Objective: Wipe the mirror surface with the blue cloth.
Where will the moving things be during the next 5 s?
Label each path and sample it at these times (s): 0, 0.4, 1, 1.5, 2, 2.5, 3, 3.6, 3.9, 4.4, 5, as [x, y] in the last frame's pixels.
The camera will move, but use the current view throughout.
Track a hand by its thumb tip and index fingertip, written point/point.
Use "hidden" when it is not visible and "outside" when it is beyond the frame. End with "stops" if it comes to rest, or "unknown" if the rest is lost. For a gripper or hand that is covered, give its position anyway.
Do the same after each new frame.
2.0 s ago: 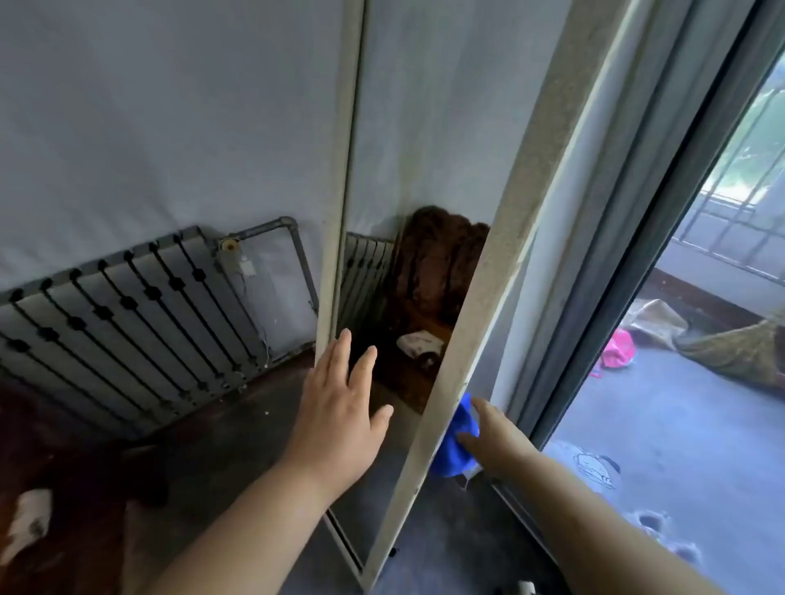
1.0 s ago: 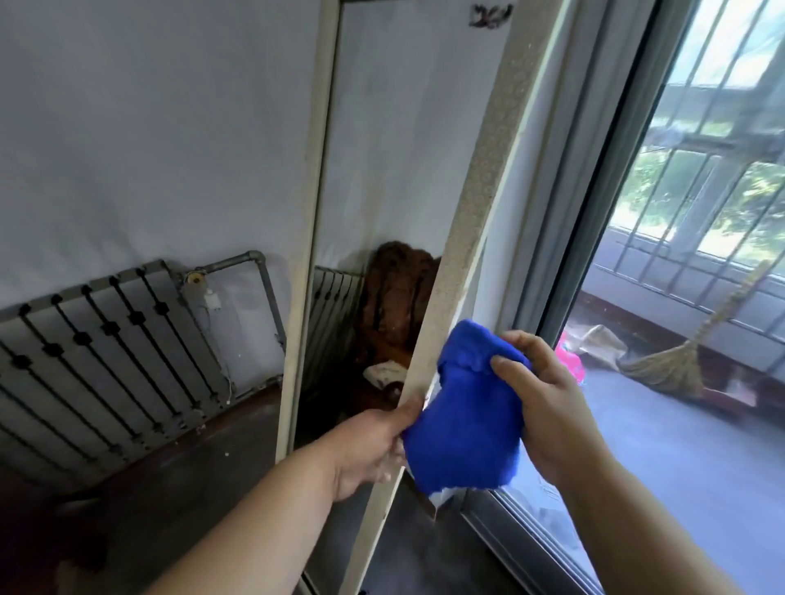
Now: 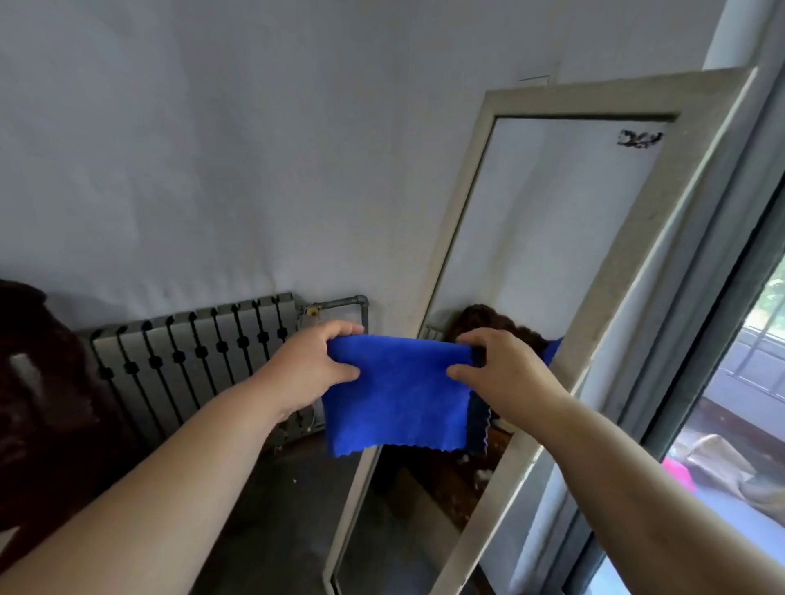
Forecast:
blue cleaning cloth: [402, 393] [450, 327] [543, 235] [522, 187] [588, 190] [590, 184] [547, 207] [546, 199] [499, 187] [579, 203] [529, 174]
left hand: [358, 372]/[368, 332] [395, 284]/[391, 299] [552, 236]/[554, 200] [549, 168]/[530, 142] [632, 187]/[640, 142] [631, 178]/[636, 134] [583, 192]/[571, 155] [585, 176]/[566, 142] [518, 162]/[503, 140] [619, 219]/[640, 170] [558, 135]/[528, 118]
right hand: [447, 360]/[453, 341] [483, 282]/[499, 283] [612, 220]/[606, 198] [627, 234]/[661, 175] [642, 225]/[668, 168] [633, 232]/[666, 167] [638, 199]/[651, 160] [588, 191]/[675, 135] [586, 193]/[671, 140] [593, 189]/[674, 136] [583, 199]/[664, 145]

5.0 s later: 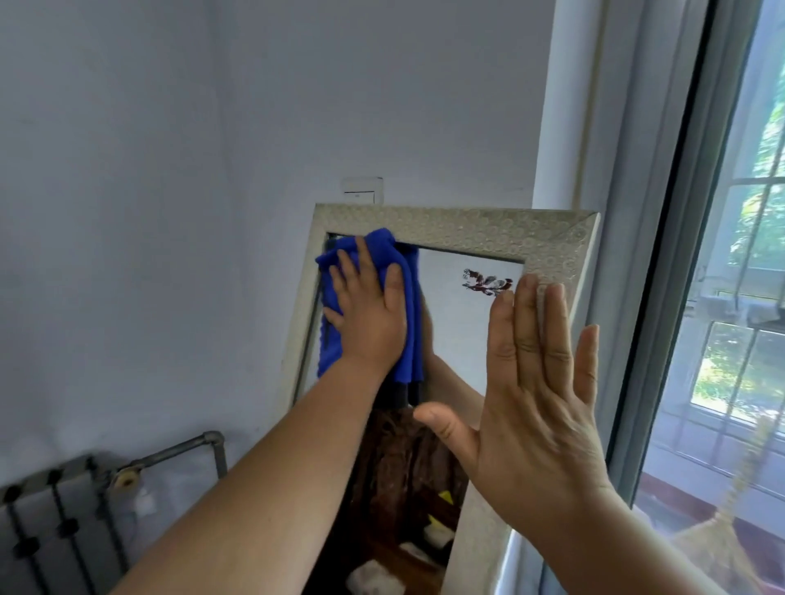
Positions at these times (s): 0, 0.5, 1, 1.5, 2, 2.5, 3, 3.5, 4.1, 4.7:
blue cleaning cloth: [365, 309] [403, 465] [332, 422] [341, 351] [363, 511] [391, 538] [337, 399] [385, 396] outside outside
left hand: [390, 265]/[355, 240] [449, 485]/[447, 419] [343, 385]/[312, 362] [367, 323]/[343, 287] [394, 465]/[353, 426] [437, 548]/[421, 483] [360, 368]/[334, 334] [419, 386]/[400, 330] [360, 551]/[321, 515] [414, 590]/[385, 516]
right hand: [420, 388]/[510, 295] [416, 452]/[498, 346] [412, 459]/[495, 373] [389, 502]/[473, 410] [406, 519]/[483, 429] [418, 556]/[481, 453] [405, 575]/[469, 477] [402, 560]/[470, 473] [418, 594]/[475, 494] outside/[468, 526]

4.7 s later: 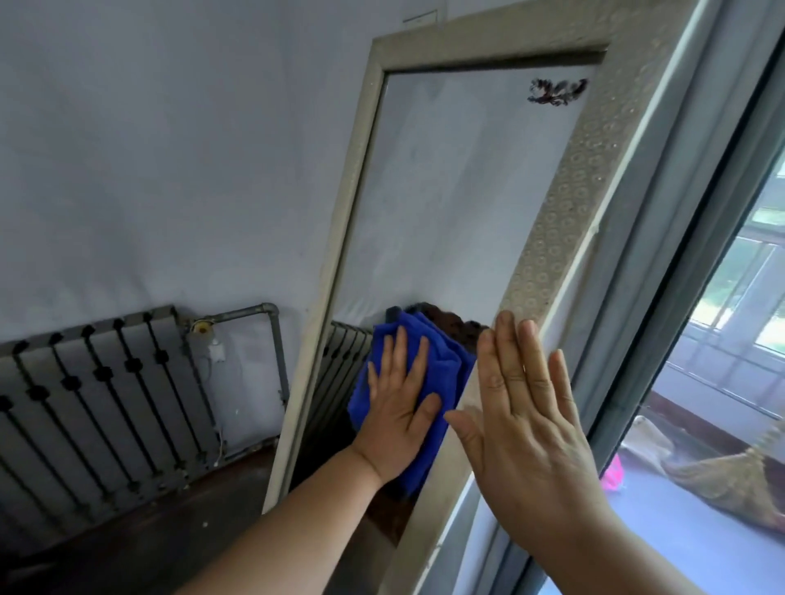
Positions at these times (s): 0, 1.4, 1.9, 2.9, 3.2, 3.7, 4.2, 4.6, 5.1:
blue cleaning cloth: [407, 390] [348, 379] [427, 338] [347, 345] [330, 433] [410, 394] [403, 394] [344, 365] [345, 376]
left hand: [440, 389]/[420, 334] [356, 352]/[331, 334] [466, 349]/[455, 293] [362, 321]/[345, 288] [340, 407]/[316, 383] [449, 408]/[444, 352] [440, 415]/[439, 353] [362, 345]/[345, 303] [361, 362]/[341, 314]
right hand: [454, 401]/[497, 333] [426, 393]/[485, 327] [421, 409]/[489, 343] [403, 449]/[459, 391] [400, 473]/[460, 419] [396, 488]/[458, 428] [392, 494]/[446, 439] [394, 493]/[445, 439] [386, 506]/[440, 441]

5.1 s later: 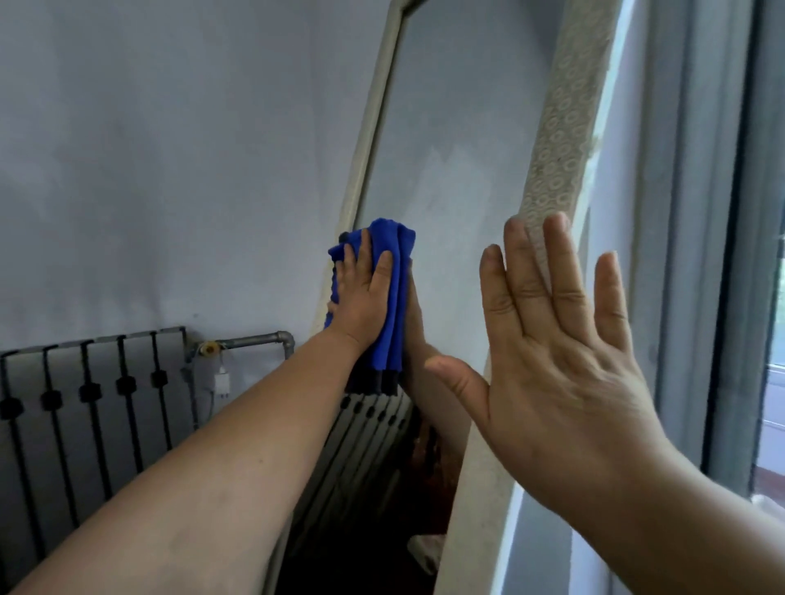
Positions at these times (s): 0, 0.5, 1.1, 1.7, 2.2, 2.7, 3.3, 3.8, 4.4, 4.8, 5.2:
blue cleaning cloth: [368, 298] [395, 325] [382, 335] [329, 464] [409, 422] [406, 359] [359, 370] [370, 471] [339, 452] [320, 562] [379, 554]
left hand: [388, 251]/[364, 229] [427, 277]/[398, 238] [412, 301]/[395, 253] [348, 427]/[328, 388] [465, 412]/[451, 336] [437, 324]/[421, 274] [375, 333]/[356, 300] [395, 431]/[372, 379] [355, 420]/[337, 376] [325, 518]/[300, 494] [421, 557]/[408, 478]
right hand: [436, 344]/[507, 247] [434, 400]/[518, 283] [410, 465]/[498, 353] [399, 492]/[498, 375] [402, 505]/[500, 387] [402, 520]/[490, 408] [402, 507]/[488, 405] [403, 536]/[486, 427] outside/[453, 528] outside/[455, 527] outside/[454, 527]

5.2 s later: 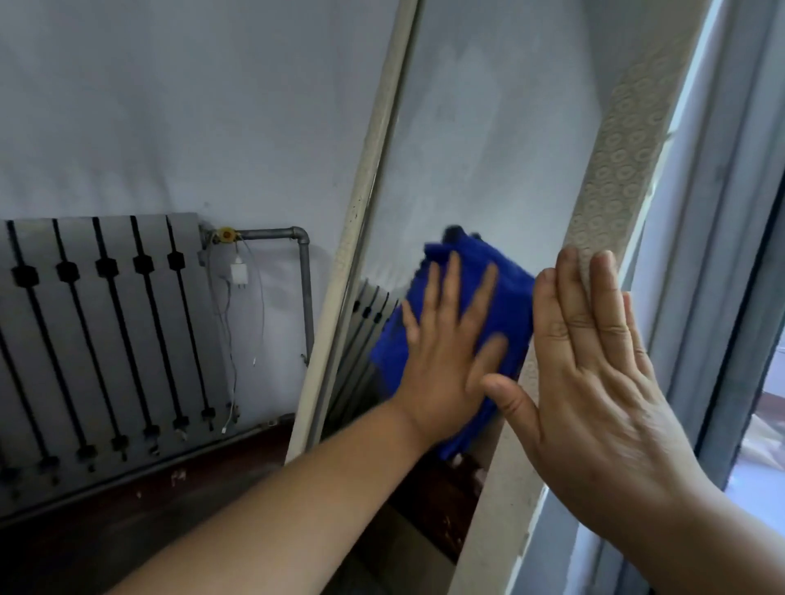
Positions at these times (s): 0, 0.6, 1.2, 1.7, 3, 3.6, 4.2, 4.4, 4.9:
blue cleaning cloth: [456, 334] [374, 314] [412, 320] [404, 373] [370, 386] [350, 408] [357, 476] [415, 473] [440, 409]
left hand: [500, 330]/[487, 266] [395, 280]/[371, 252] [437, 278]/[411, 240] [434, 358]/[413, 304] [384, 342]/[357, 311] [352, 362]/[328, 345] [360, 424]/[328, 407] [444, 440]/[413, 382] [489, 415]/[467, 341]
right hand: [482, 359]/[557, 266] [481, 374]/[556, 283] [477, 388]/[555, 298] [480, 402]/[544, 320] [471, 454]/[488, 377] [462, 449]/[481, 373] [462, 441]/[502, 362] [466, 439]/[505, 364] [468, 431]/[506, 358]

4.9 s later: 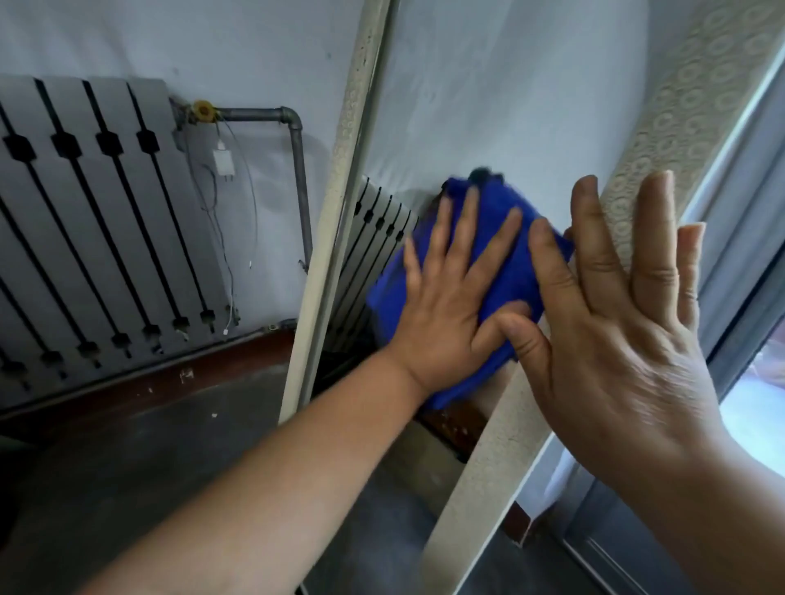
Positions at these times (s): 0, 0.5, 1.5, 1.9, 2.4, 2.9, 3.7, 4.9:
blue cleaning cloth: [466, 285] [343, 383] [360, 458] [356, 374] [328, 432] [323, 486] [323, 481] [311, 514]
left hand: [526, 287]/[502, 207] [353, 347]/[320, 321] [374, 427]/[341, 390] [367, 333]/[338, 305] [331, 399]/[305, 380] [308, 446]/[294, 441] [302, 439]/[292, 439] [294, 473]/[286, 476]
right hand: [506, 298]/[559, 215] [493, 306]/[559, 214] [475, 380]/[525, 292] [466, 412]/[512, 328] [471, 411]/[519, 326] [472, 415]/[521, 329] [473, 410]/[516, 331] [421, 513]/[437, 425]

